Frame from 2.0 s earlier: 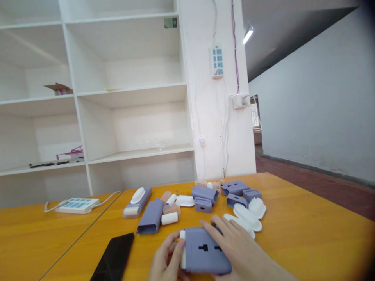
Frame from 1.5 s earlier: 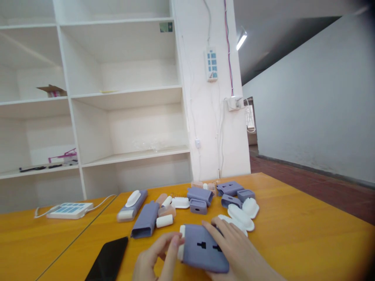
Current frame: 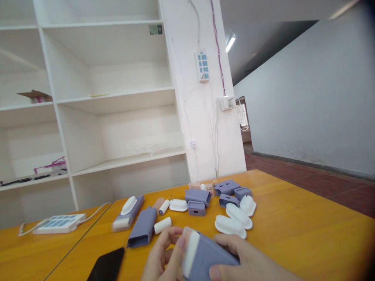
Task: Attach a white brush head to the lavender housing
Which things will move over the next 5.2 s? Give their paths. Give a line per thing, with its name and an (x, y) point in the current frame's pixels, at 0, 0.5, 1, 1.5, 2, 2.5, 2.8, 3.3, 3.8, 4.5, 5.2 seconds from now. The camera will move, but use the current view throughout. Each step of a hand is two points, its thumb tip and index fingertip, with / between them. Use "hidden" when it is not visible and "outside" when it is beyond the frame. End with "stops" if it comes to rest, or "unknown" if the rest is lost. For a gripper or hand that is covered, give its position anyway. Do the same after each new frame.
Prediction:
lavender housing with keyhole slots: (210, 260) (211, 261) (209, 264) (209, 266) (208, 268) (209, 271) (213, 276) (212, 262) (222, 256) (231, 240) (227, 253)
translucent pink cap: (182, 250) (181, 247) (184, 251) (183, 254) (185, 259) (187, 261) (190, 260) (191, 221) (208, 212) (221, 196) (212, 210)
left hand: (185, 236)/(185, 234) (180, 231)/(178, 237) (183, 237)/(182, 244) (183, 236)/(182, 242) (187, 242)/(181, 248) (190, 248)/(179, 263) (193, 249)/(181, 269) (184, 238)/(182, 223) (214, 274)/(201, 236) outside/(206, 246) (207, 271)/(208, 263)
right hand: (213, 276)/(208, 255) outside/(207, 256) outside/(205, 261) outside/(205, 264) outside/(205, 267) outside/(204, 268) outside/(204, 269) (204, 238)/(199, 233) (213, 224)/(210, 226) (222, 212)/(220, 208) (217, 223)/(214, 222)

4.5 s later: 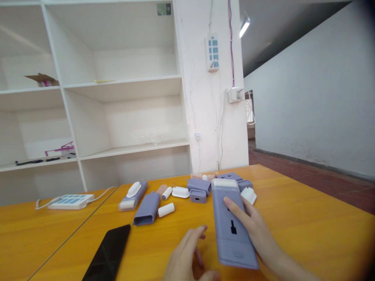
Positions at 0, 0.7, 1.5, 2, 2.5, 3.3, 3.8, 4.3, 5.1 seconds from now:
lavender housing with keyhole slots: (233, 224) (227, 235) (243, 209) (242, 209) (255, 198) (230, 238) (222, 250) (226, 245) (231, 242)
white brush head: (237, 210) (237, 210) (237, 210) (237, 210) (243, 215) (200, 246) (201, 244) (197, 245) (182, 243)
translucent pink cap: (225, 184) (215, 197) (234, 178) (230, 177) (245, 169) (216, 198) (211, 209) (207, 208) (211, 202)
small white roller: (166, 210) (166, 210) (171, 211) (174, 212) (163, 208) stops
left hand: (207, 276)/(207, 229) (208, 249)/(209, 243) (185, 198)/(182, 195) (168, 216)/(171, 209) (240, 227)/(240, 208) (201, 246)/(198, 251) (189, 219)/(200, 241) (184, 217)/(196, 220) (180, 225)/(185, 211)
right hand: (225, 199)/(223, 196) (219, 209)/(216, 208) (239, 186)/(236, 192) (237, 186)/(234, 192) (251, 179)/(247, 184) (221, 205)/(220, 205) (218, 212)/(210, 225) (219, 211)/(212, 222) (224, 206)/(218, 216)

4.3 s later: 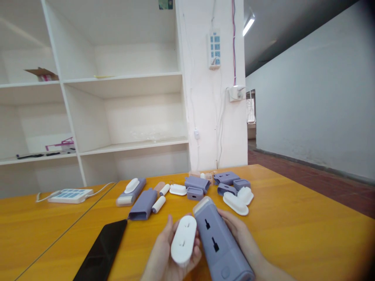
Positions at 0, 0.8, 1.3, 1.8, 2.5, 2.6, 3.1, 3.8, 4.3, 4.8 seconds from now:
lavender housing with keyhole slots: (219, 242) (225, 239) (224, 240) (224, 242) (223, 246) (224, 246) (223, 248) (219, 250) (218, 251) (221, 248)
white brush head: (183, 240) (175, 234) (191, 237) (201, 249) (205, 253) (206, 253) (207, 251) (203, 255) (203, 253) (205, 247)
left hand: (179, 213)/(191, 217) (175, 221)/(180, 208) (197, 224)/(194, 215) (212, 244)/(202, 233) (209, 237)/(205, 235) (209, 238)/(205, 235) (208, 235)/(204, 235) (206, 232)/(202, 232) (206, 228)/(202, 232) (215, 251)/(201, 216)
right hand: (214, 208)/(207, 219) (220, 203)/(213, 213) (218, 205)/(210, 216) unknown

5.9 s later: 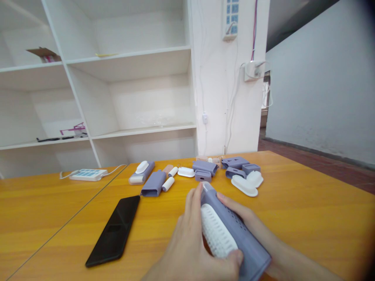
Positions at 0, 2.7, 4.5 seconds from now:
lavender housing with keyhole slots: (236, 233) (203, 239) (203, 235)
white brush head: (219, 233) (222, 245) (217, 231)
translucent pink cap: (206, 187) (194, 191) (191, 186)
left hand: (233, 257)/(198, 185) (196, 195)/(197, 192) (195, 191)/(200, 199)
right hand: (220, 193)/(206, 205) (213, 265)/(206, 221) (209, 215)/(209, 219)

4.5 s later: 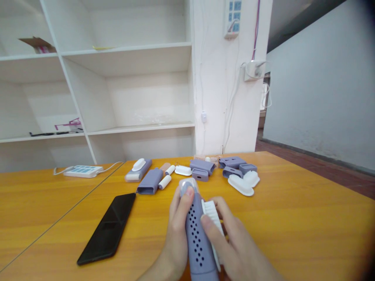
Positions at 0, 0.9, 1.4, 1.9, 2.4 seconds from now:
lavender housing with keyhole slots: (199, 234) (197, 237) (188, 231) (192, 233) (192, 233)
white brush head: (213, 230) (213, 238) (205, 233) (210, 238) (209, 235)
left hand: (193, 190)/(197, 197) (197, 191)/(197, 192) (190, 182)/(193, 186) (196, 187)/(198, 194) (194, 186)/(195, 197)
right hand: (206, 214)/(205, 217) (201, 237)/(203, 212) (199, 228)/(195, 212) (200, 246)/(200, 214) (200, 245)/(203, 211)

